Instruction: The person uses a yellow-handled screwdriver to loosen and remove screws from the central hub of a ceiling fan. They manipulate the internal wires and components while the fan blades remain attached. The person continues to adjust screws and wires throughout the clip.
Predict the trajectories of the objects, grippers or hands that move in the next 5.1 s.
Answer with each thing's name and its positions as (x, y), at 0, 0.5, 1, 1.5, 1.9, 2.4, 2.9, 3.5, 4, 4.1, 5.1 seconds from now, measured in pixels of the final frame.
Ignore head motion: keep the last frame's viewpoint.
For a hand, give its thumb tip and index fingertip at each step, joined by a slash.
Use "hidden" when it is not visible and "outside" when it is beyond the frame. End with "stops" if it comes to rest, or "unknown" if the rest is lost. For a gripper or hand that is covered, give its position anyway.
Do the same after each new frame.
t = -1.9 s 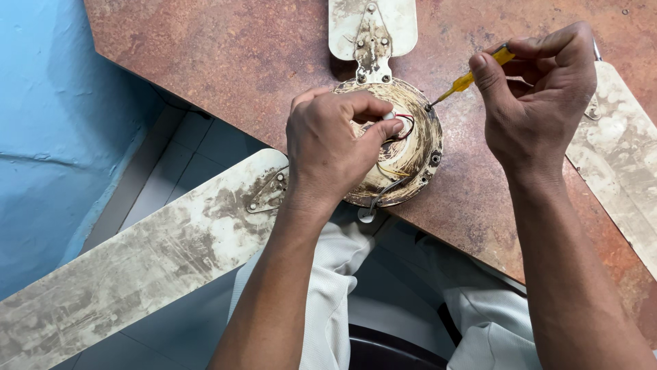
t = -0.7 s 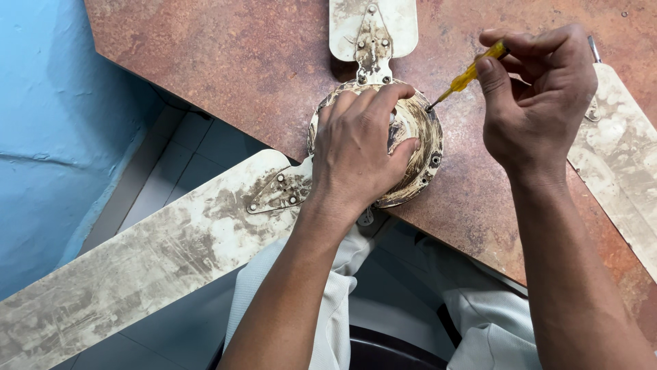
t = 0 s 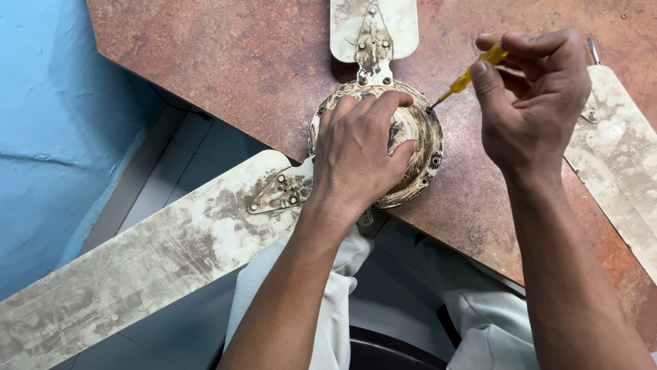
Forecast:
yellow-handled screwdriver: (470, 76) (470, 76) (475, 78) (474, 75) (471, 76) (473, 76) (474, 76) (473, 74) (473, 74) (478, 78) (508, 93)
left hand: (413, 148)/(405, 103) (414, 149)/(407, 106) (413, 146)/(406, 107) (415, 147)/(406, 107) (415, 146)/(407, 106) (414, 147)/(406, 106) (416, 146)/(407, 107) (432, 135)/(433, 115) (430, 112)/(432, 90) (414, 107)/(410, 85) (414, 110)/(409, 114)
right hand: (483, 62)/(513, 58) (484, 63)/(513, 60) (479, 60)/(527, 56) (467, 70)/(517, 57) (483, 63)/(513, 60) (474, 65)/(518, 55) (468, 66)/(517, 60) (457, 75)/(510, 62) (484, 62)/(510, 46) (498, 59)/(525, 39) (528, 71)/(549, 70)

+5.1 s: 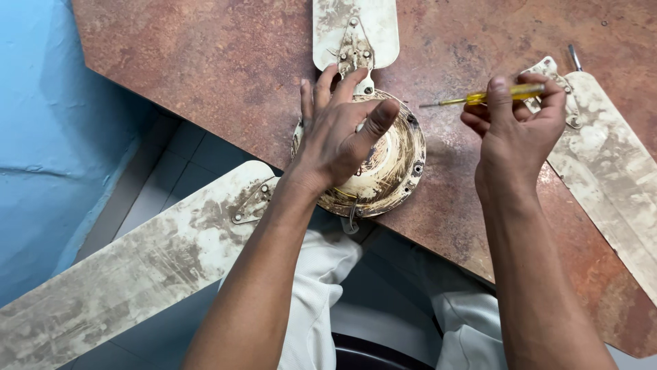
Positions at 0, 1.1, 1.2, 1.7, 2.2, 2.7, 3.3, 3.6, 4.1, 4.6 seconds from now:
yellow-handled screwdriver: (483, 98) (466, 112) (464, 112) (454, 114) (455, 119) stops
left hand: (384, 117)/(387, 120) (403, 117)/(398, 126) (399, 113)/(392, 125) (378, 106)/(376, 95) (366, 79)/(375, 81) (390, 104)/(397, 93) (398, 112)/(399, 103) (400, 112)/(401, 102) (404, 109)/(404, 101) (409, 104)/(410, 97)
right hand: (499, 76)/(521, 75) (478, 97)/(496, 95) (475, 98)/(496, 100) (434, 117)/(454, 115) (432, 118)/(461, 124) (429, 116)/(455, 135) stops

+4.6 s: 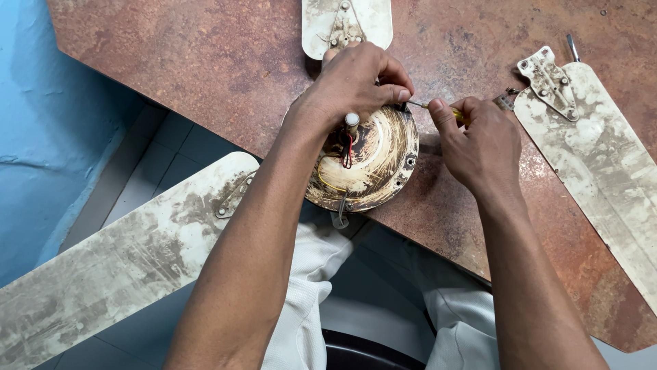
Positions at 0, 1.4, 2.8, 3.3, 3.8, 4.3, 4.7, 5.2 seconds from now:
yellow-handled screwdriver: (458, 116) (437, 107) (431, 104) (536, 100) (566, 117) (564, 104) (544, 91) (465, 130)
small dark screw: (408, 102) hidden hidden (496, 102) (536, 110) (520, 108) stops
left hand: (409, 97)/(409, 90) (411, 110)/(405, 94) (387, 93)/(371, 100) (386, 85)/(368, 106) (402, 100)/(382, 113) (398, 98)/(381, 113) (390, 92)/(378, 112) (374, 85)/(375, 113)
right hand: (430, 105)/(450, 131) (405, 116)/(410, 110) (417, 110)/(413, 105) (505, 98)/(495, 91) (533, 120)/(538, 112) (538, 111)/(542, 99) (539, 116)/(525, 96) (474, 142)/(466, 132)

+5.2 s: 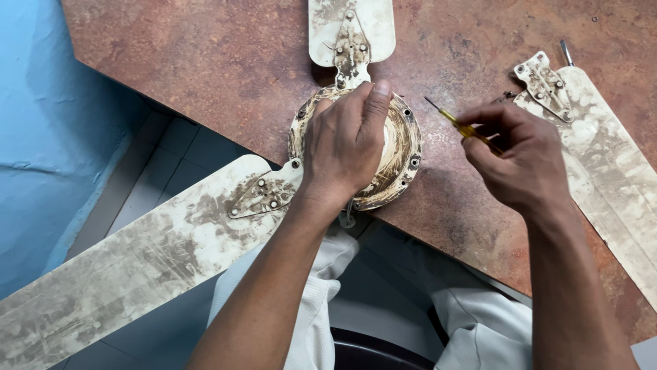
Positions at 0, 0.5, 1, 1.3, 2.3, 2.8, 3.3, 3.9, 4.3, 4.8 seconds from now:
yellow-handled screwdriver: (464, 129) (476, 131) (463, 126) (417, 170) (404, 181) (391, 181) stops
left hand: (380, 85)/(380, 113) (314, 61)/(346, 77) (316, 61)/(340, 67) (357, 67)/(369, 83) (359, 165)/(364, 152) (361, 178)/(368, 158) (345, 190)/(346, 171) (354, 199)/(366, 187) (353, 197)/(361, 183) (368, 201)/(383, 186)
right hand: (473, 141)/(465, 131) (477, 126)/(501, 99) (453, 118)/(467, 97) (389, 186)/(408, 157) (380, 197)/(397, 171) (372, 191)/(382, 152) (370, 201)/(373, 157) (383, 191)/(391, 158) (391, 183)/(395, 152) (385, 188)/(400, 161)

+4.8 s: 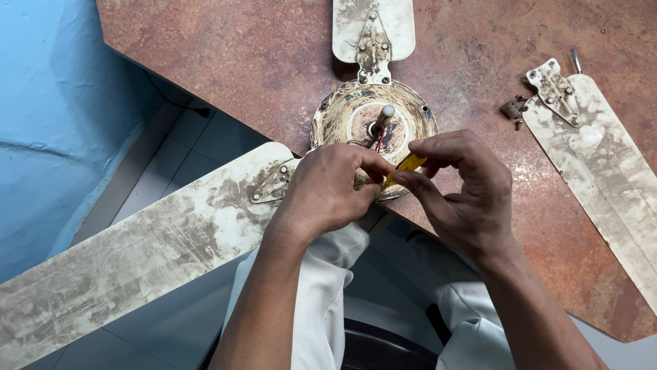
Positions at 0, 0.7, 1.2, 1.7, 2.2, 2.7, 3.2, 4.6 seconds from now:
left hand: (378, 190)/(393, 176) (399, 187)/(402, 164) (378, 185)/(390, 164) (378, 182)/(397, 164) (366, 189)/(394, 169) (368, 191)/(398, 170) (364, 184)/(387, 169) (363, 177)/(384, 167)
right hand: (397, 176)/(414, 149) (404, 174)/(416, 143) (396, 181)/(404, 142) (410, 172)/(426, 151) (405, 181)/(409, 157) (396, 184)/(406, 164) (389, 191)/(404, 165) (398, 182)/(412, 160)

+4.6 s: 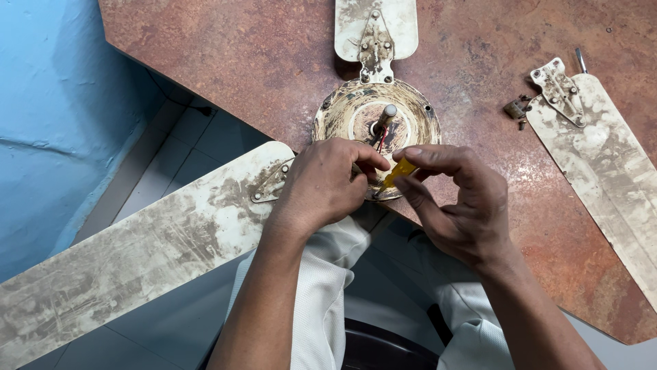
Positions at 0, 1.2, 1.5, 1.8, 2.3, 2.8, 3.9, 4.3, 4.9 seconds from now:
right hand: (399, 182)/(413, 159) (402, 186)/(434, 168) (403, 186)/(435, 168) (396, 189)/(432, 176) (395, 191)/(409, 177) (404, 184)/(426, 178) (398, 187)/(425, 176) (399, 191)/(411, 175) (405, 191)/(414, 176)

